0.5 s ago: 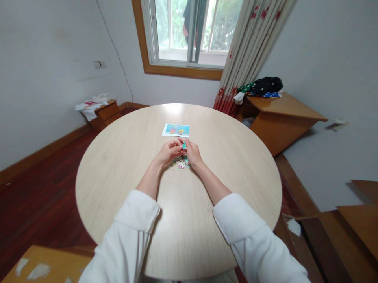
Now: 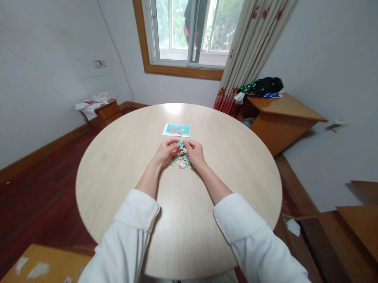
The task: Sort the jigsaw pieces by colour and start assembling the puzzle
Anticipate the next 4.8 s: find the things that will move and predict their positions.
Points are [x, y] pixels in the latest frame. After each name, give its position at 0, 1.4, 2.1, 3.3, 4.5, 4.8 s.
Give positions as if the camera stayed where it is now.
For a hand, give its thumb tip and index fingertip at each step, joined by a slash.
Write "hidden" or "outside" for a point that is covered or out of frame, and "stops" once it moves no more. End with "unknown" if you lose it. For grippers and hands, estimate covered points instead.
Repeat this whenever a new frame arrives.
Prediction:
left hand: [181, 145]/[178, 142] [186, 147]/[185, 142] [170, 136]/[172, 140] [153, 154]/[148, 160] [181, 183]/[163, 164] [175, 174]/[169, 167]
right hand: [184, 140]/[181, 147] [178, 161]/[179, 147] [183, 142]/[181, 144] [211, 152]/[214, 158] [191, 177]/[206, 161] [191, 178]/[204, 159]

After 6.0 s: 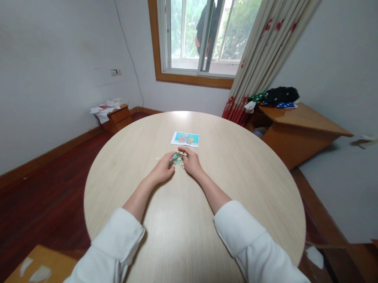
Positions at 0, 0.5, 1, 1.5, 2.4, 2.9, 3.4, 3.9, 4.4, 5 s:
left hand: [173, 167]/[179, 153] [162, 159]/[167, 152] [155, 162]/[159, 159] [158, 157]/[160, 159] [158, 151]/[157, 149] [157, 150]/[153, 154] [162, 156]/[163, 156] [158, 149]/[161, 151] [156, 147]/[162, 151] [172, 165]/[173, 160]
right hand: [185, 156]/[177, 149] [184, 156]/[179, 146] [187, 156]/[180, 151] [187, 156]/[180, 152] [169, 165]/[168, 166] [180, 155]/[176, 153] [180, 154]/[176, 155] [170, 164]/[173, 152] [176, 163]/[175, 158] [181, 155]/[178, 152]

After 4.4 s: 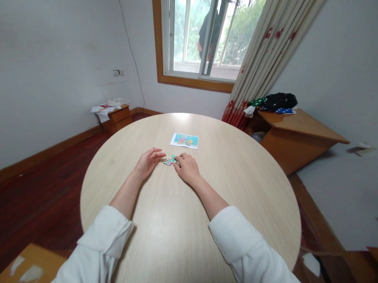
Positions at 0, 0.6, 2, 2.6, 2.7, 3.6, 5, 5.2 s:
pile of jigsaw pieces: [172, 160] [175, 161] [173, 162] [185, 169] [185, 169] [179, 167] stops
left hand: [155, 148]/[161, 151] [170, 166]/[172, 161] [164, 163]/[167, 163] [164, 160]/[165, 159] [164, 160]/[165, 159] [163, 160]/[165, 159] [154, 151]/[153, 151] [152, 151]/[151, 151]
right hand: [174, 164]/[174, 159] [179, 156]/[177, 153] [177, 162]/[175, 161] [184, 153]/[182, 157] [186, 157]/[183, 159] [186, 169]/[182, 165] [185, 165]/[183, 168] [190, 145]/[190, 147]

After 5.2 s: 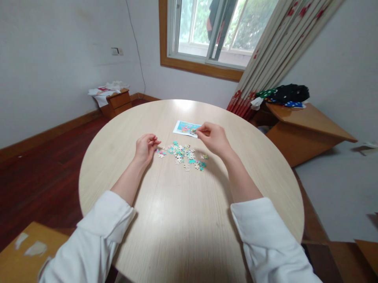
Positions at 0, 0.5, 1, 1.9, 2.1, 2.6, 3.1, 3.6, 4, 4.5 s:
pile of jigsaw pieces: [182, 155] [182, 155] [182, 155] [182, 155] [182, 155] [182, 155] [180, 158] [185, 176] [187, 189] [190, 181]
light blue jigsaw piece: [194, 130] [212, 132] [212, 144] [208, 146] stops
yellow-green jigsaw piece: [204, 156] [204, 156] [204, 156] [204, 156] [204, 156] [204, 156] [204, 156] [209, 170] [212, 178] hidden
left hand: [154, 137]/[154, 137] [155, 138]/[155, 138] [159, 140]/[159, 141] [158, 141]/[160, 143] [159, 141]/[160, 143] [168, 143]/[166, 139] [182, 143]/[182, 135] [190, 160]/[190, 153] [192, 167]/[193, 160] [182, 150]/[184, 152]
right hand: [196, 132]/[196, 134] [210, 131]/[210, 130] [213, 142]/[211, 141] [208, 146]/[206, 145] [208, 147]/[205, 146] [210, 140]/[208, 140] [181, 151]/[181, 142] [185, 166]/[179, 155] [189, 174]/[179, 163] [197, 168]/[189, 166]

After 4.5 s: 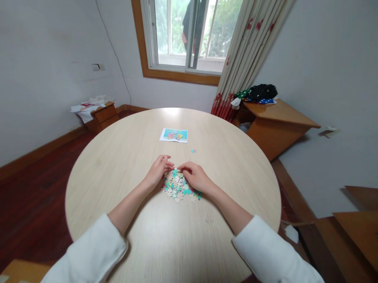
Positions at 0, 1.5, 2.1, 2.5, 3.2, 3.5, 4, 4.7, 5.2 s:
yellow patterned jigsaw piece: hidden [180, 167] [169, 161] stops
turquoise jigsaw piece: hidden hidden hidden hidden hidden hidden [176, 177] [180, 166] [180, 163]
left hand: [168, 156]/[170, 158] [182, 170]/[181, 171] [170, 159]/[170, 159] [170, 157]/[168, 157] [165, 153]/[166, 157] [174, 170]/[174, 170] [176, 179]/[177, 179] [185, 169]/[181, 174] [180, 167]/[178, 170]
right hand: [185, 172]/[177, 171] [181, 167]/[182, 170] [182, 172]/[185, 173] [186, 177]/[185, 176] [181, 179]/[179, 177] [182, 181]/[181, 177] [181, 179]/[183, 178] [181, 167]/[182, 168] [182, 163]/[181, 161]

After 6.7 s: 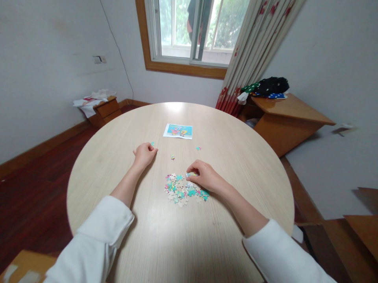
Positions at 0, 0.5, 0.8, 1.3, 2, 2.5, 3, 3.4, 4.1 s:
blue and pink jigsaw piece: [188, 175] [188, 176] [188, 172] [202, 152] [202, 156] [205, 151] [205, 149] [206, 150] hidden
yellow-green jigsaw piece: hidden hidden hidden [206, 179] [206, 179] [206, 179] [206, 179] [204, 178] [190, 161]
left hand: [156, 149]/[153, 152] [151, 149]/[157, 146] [157, 151]/[160, 149] [169, 162]/[175, 163] [169, 160]/[174, 164] [169, 160]/[174, 165] [168, 160]/[173, 164] [166, 158]/[170, 162] [164, 156]/[169, 160]
right hand: [187, 178]/[187, 174] [187, 180]/[188, 177] [187, 175]/[186, 175] [202, 150]/[203, 153] [201, 154]/[201, 152] [205, 149]/[207, 150] [205, 148]/[206, 147] [208, 180]/[205, 175] [190, 159]/[191, 158]

